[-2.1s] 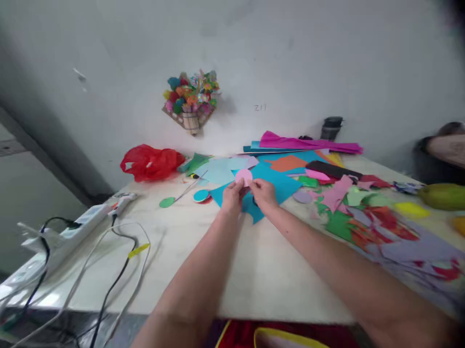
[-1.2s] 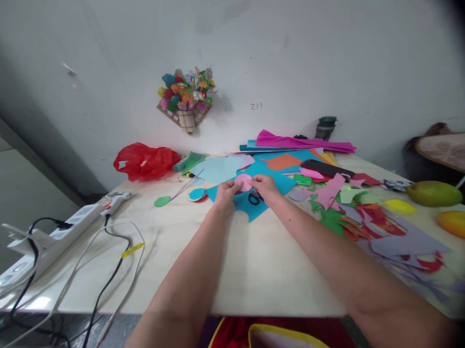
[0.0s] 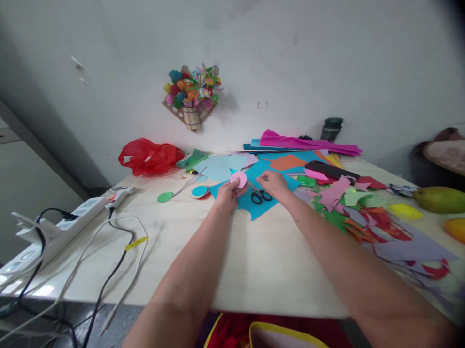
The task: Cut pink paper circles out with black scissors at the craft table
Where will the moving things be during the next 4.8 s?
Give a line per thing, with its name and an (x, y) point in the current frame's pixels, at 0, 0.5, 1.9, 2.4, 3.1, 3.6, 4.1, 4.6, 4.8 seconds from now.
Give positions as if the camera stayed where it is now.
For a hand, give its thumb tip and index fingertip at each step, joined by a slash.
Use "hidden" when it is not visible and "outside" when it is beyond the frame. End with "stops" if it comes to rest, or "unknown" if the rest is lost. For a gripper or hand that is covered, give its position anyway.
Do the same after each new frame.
black scissors: (256, 192) (255, 193) (258, 183) (257, 183) (256, 184) (255, 184) (256, 185) (259, 184) (262, 178)
right hand: (256, 178)/(258, 182) (260, 195)/(256, 190) (251, 184)/(258, 190) (249, 186)/(255, 190) (248, 188)/(253, 191) (247, 188)/(252, 190) (247, 189)/(252, 191) (249, 190)/(253, 188) (250, 187)/(255, 181)

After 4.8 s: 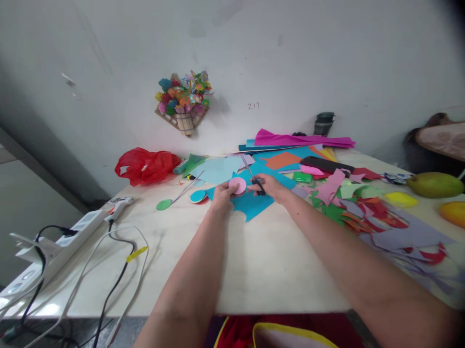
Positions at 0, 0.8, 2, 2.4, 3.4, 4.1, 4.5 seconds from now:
left hand: (241, 184)/(240, 185) (245, 183)/(243, 184) (238, 180)/(236, 181) (238, 180)/(236, 180) (240, 181)/(238, 180) (235, 179)/(233, 179) (234, 179)/(232, 179)
right hand: (247, 188)/(251, 182) (244, 182)/(250, 175) (248, 190)/(256, 191) (247, 191)/(255, 193) (244, 189)/(253, 192) (242, 188)/(250, 193) (240, 189)/(248, 193)

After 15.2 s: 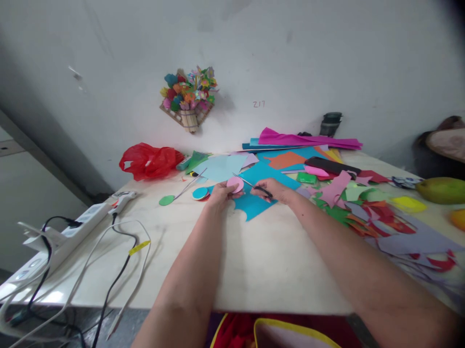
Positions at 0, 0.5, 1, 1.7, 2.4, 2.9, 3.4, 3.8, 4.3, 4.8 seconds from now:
pink paper circles: (235, 185) (235, 186) (237, 187) (239, 187) (239, 188) (237, 189) (239, 191) (245, 192) (244, 188) (239, 185)
black scissors: (256, 188) (257, 189) (258, 189) (258, 189) (258, 189) (258, 188) (260, 187) (256, 181) stops
left hand: (240, 185)/(239, 185) (240, 187)/(239, 187) (242, 189)/(241, 188) (244, 188)/(244, 188) (243, 189)/(243, 187) (242, 191)/(242, 189) (243, 192)/(243, 190) (250, 194)/(249, 190) (248, 186)/(245, 187) (245, 183)/(242, 182)
right hand: (250, 193)/(254, 193) (252, 194)/(254, 194) (251, 196)/(255, 194) (251, 197)/(256, 194) (251, 195)/(256, 194) (254, 196)/(255, 195) (254, 194)/(257, 193) (248, 189)/(250, 182) stops

